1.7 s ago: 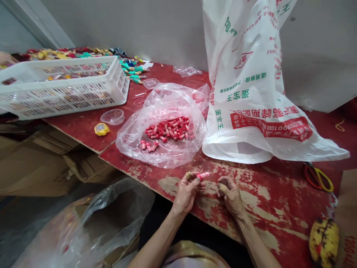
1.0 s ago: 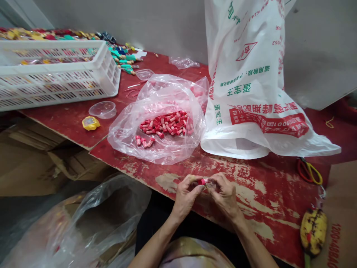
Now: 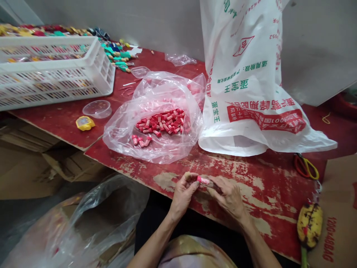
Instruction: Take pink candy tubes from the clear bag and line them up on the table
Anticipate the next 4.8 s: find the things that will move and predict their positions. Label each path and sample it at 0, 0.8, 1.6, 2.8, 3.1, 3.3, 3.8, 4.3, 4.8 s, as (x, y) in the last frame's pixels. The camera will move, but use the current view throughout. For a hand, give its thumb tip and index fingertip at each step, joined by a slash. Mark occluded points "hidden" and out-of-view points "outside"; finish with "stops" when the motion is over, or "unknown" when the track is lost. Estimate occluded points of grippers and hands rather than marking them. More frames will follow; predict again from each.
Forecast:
pink candy tube: (204, 180) (207, 185) hidden (218, 163) (224, 160) stops
pink candy tube: hidden hidden hidden (187, 172) (202, 178) (201, 178) (207, 181) (207, 184) (205, 187)
clear plastic tube cap: hidden hidden hidden hidden hidden hidden (225, 181) (218, 186) (211, 191)
left hand: (200, 181)/(198, 177) (203, 187)/(209, 183) (154, 152)/(158, 148) (187, 173)/(183, 167) (200, 179)/(195, 173) (199, 178)/(195, 173) (204, 182)/(199, 177) (203, 184)/(201, 179) (200, 186)/(204, 179)
right hand: (210, 188)/(206, 179) (206, 188)/(204, 185) (224, 175)/(226, 179) (224, 163)/(219, 159) (213, 183)/(208, 178) (214, 183)/(209, 176) (228, 180)/(229, 170) (214, 186)/(214, 181) (206, 189)/(203, 182)

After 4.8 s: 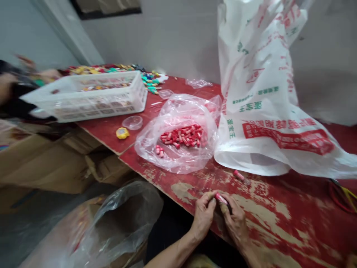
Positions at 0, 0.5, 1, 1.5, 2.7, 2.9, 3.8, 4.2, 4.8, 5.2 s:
pink candy tube: (221, 199) (223, 184) (228, 181) stops
pink candy tube: hidden hidden hidden (202, 186) (218, 195) (219, 196) hidden hidden (224, 182) (224, 182)
pink candy tube: hidden hidden hidden hidden hidden hidden hidden (169, 167) (197, 185) (213, 191)
clear plastic tube cap: (226, 204) (229, 196) (232, 188) (232, 188) (232, 188) (232, 188) hidden hidden hidden hidden
left hand: (216, 198)/(220, 191) (181, 165)/(185, 163) (164, 147)/(163, 149) (202, 186)/(198, 181) (214, 193)/(214, 188) (217, 196)/(218, 190) (155, 149)/(159, 147) (165, 164)/(165, 160) (197, 187)/(194, 181) (212, 191)/(207, 185)
right hand: (222, 202)/(218, 195) (223, 188)/(221, 181) (261, 160)/(256, 155) (259, 152)/(257, 149) (228, 202)/(225, 195) (226, 202)/(223, 196) unknown

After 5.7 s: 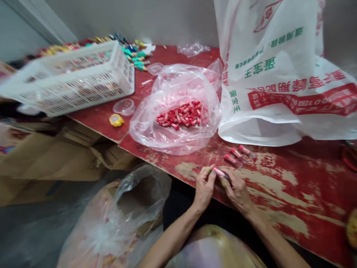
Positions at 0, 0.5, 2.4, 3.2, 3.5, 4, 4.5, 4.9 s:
pink candy tube: (218, 172) (215, 161) (219, 159) stops
pink candy tube: hidden hidden (195, 167) (215, 173) (220, 175) (224, 175) (225, 177) (220, 171)
clear plastic tube cap: hidden hidden hidden (235, 175) (235, 177) (233, 178) (233, 181) (225, 174)
left hand: (215, 170)/(219, 165) (176, 128)/(174, 127) (204, 165)/(205, 161) (214, 173)/(210, 168) (217, 174)/(215, 168) (218, 176)/(219, 166) (220, 176)/(222, 167) (206, 164)/(210, 161)
right hand: (223, 176)/(218, 169) (221, 167)/(221, 160) (273, 132)/(275, 135) (230, 177)/(235, 171) (229, 178)/(230, 173) (224, 177)/(224, 172) (224, 177)/(223, 174) (221, 173)/(219, 166)

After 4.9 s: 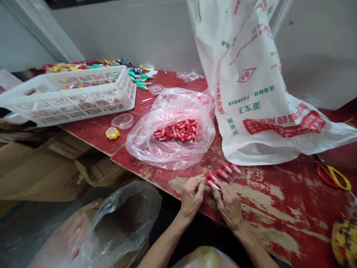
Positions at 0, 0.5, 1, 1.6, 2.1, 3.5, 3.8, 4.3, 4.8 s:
pink candy tube: hidden hidden (180, 153) (203, 182) (216, 185) (211, 185) stops
pink candy tube: hidden hidden hidden hidden hidden hidden hidden (178, 143) (217, 183)
left hand: (201, 180)/(205, 176) (186, 135)/(185, 136) (183, 156)/(179, 152) (201, 183)/(198, 179) (215, 187)/(212, 181) (185, 136)/(187, 138) (182, 138)/(186, 137) (180, 141)/(180, 138) (214, 178)/(219, 177)
right hand: (215, 189)/(213, 182) (225, 186)/(221, 179) (261, 148)/(258, 147) (255, 150)/(257, 147) (231, 196)/(225, 187) (228, 185)/(224, 177) (264, 154)/(261, 152) (259, 158)/(260, 154) (225, 188)/(220, 182)

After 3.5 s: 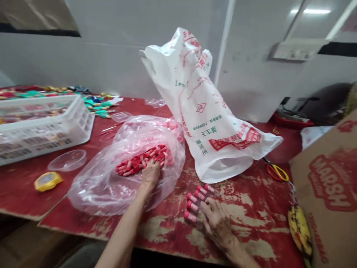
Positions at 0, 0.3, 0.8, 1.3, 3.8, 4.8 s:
pink candy tube: hidden hidden (151, 175) (196, 210) (187, 221) (187, 221)
pink candy tube: hidden hidden hidden hidden (178, 233) (188, 235)
left hand: (159, 165)/(161, 166) (155, 168)/(160, 166) (152, 173)/(152, 170) (191, 208)/(196, 203) (183, 238)/(179, 229) (183, 235)/(187, 224)
right hand: (207, 210)/(202, 201) (232, 167)/(230, 166) (229, 172)/(229, 168) (204, 215)/(199, 209) (194, 198)/(193, 196) (189, 241)/(187, 226)

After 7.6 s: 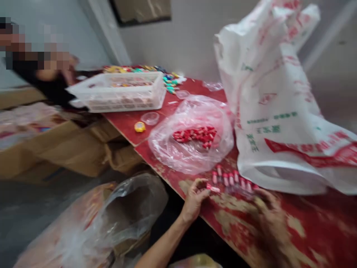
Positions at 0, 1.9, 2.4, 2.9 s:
pink candy tube: (213, 188) hidden hidden (244, 217)

